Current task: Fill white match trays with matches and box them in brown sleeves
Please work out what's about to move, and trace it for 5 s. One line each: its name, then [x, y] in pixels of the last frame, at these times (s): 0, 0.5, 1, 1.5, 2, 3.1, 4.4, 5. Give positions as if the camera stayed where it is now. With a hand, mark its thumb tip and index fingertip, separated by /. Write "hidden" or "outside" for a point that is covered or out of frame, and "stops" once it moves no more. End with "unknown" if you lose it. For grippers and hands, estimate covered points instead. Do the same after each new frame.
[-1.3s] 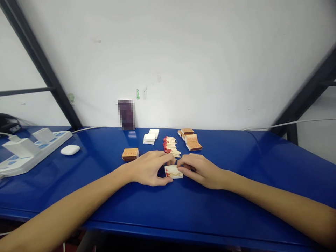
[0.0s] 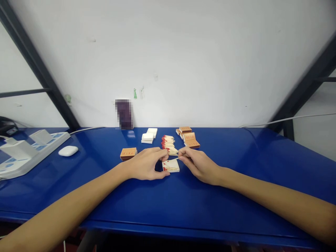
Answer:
white match tray: [171, 166] [171, 166] [172, 166] [172, 166] [172, 166] [174, 176] [173, 180] [173, 180]
left hand: [168, 174]/[163, 165] [169, 174]/[164, 168] [170, 173]/[169, 169] [170, 172]/[172, 166] [170, 172]/[172, 167] [171, 186]/[166, 177] [167, 163]/[170, 153] [167, 164]/[171, 153]
right hand: [181, 157]/[182, 161] [178, 165]/[177, 170] [177, 167]/[177, 170] [180, 165]/[173, 166] [179, 167]/[174, 170] [183, 154]/[177, 152] [182, 159]/[176, 160] [182, 159]/[173, 157]

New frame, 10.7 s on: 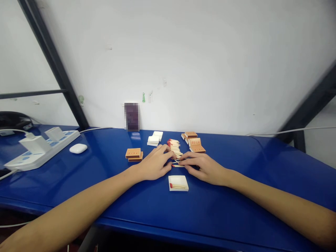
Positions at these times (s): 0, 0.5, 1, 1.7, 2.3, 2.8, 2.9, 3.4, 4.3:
left hand: [172, 162]/[177, 160] [172, 162]/[174, 163] [171, 162]/[175, 161] [176, 164]/[174, 162] [169, 160]/[174, 161] [171, 161]/[174, 163] [171, 160]/[174, 163] [172, 163]/[174, 166] [172, 163]/[174, 166]
right hand: [186, 166]/[177, 167] [186, 166]/[178, 167] [187, 166]/[179, 167] [187, 166]/[179, 168] [190, 166]/[186, 170] [188, 166]/[182, 168] stops

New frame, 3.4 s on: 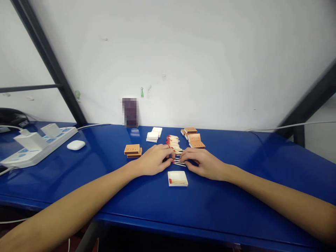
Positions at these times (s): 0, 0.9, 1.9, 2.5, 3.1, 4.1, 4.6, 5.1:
left hand: [171, 159]/[173, 161] [171, 159]/[173, 162] [173, 160]/[172, 162] [176, 163]/[174, 160] [176, 164]/[174, 163] [168, 157]/[172, 155] [170, 158]/[173, 157] [170, 158]/[176, 155]
right hand: [186, 162]/[180, 165] [187, 161]/[180, 165] [187, 162]/[180, 165] [186, 162]/[179, 162] [187, 158]/[180, 157] [188, 157]/[182, 158] [188, 158]/[181, 160] [187, 159]/[180, 159]

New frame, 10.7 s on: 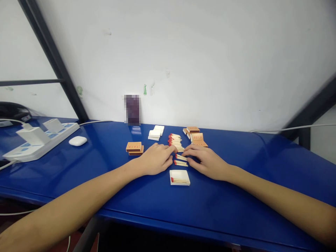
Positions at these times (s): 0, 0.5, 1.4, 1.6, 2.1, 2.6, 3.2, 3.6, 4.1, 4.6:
left hand: [172, 157]/[175, 156] [180, 163]/[178, 157] [178, 164]/[175, 161] [180, 164]/[175, 162] [178, 164]/[176, 163] [179, 164]/[176, 164] [181, 163]/[177, 163] [180, 162]/[179, 162] [180, 160]/[177, 162] [178, 161]/[178, 159]
right hand: [188, 159]/[181, 158] [186, 163]/[180, 160] [184, 164]/[177, 161] [184, 164]/[178, 162] [184, 164]/[178, 164] [184, 164]/[178, 163] [184, 163]/[183, 165] stops

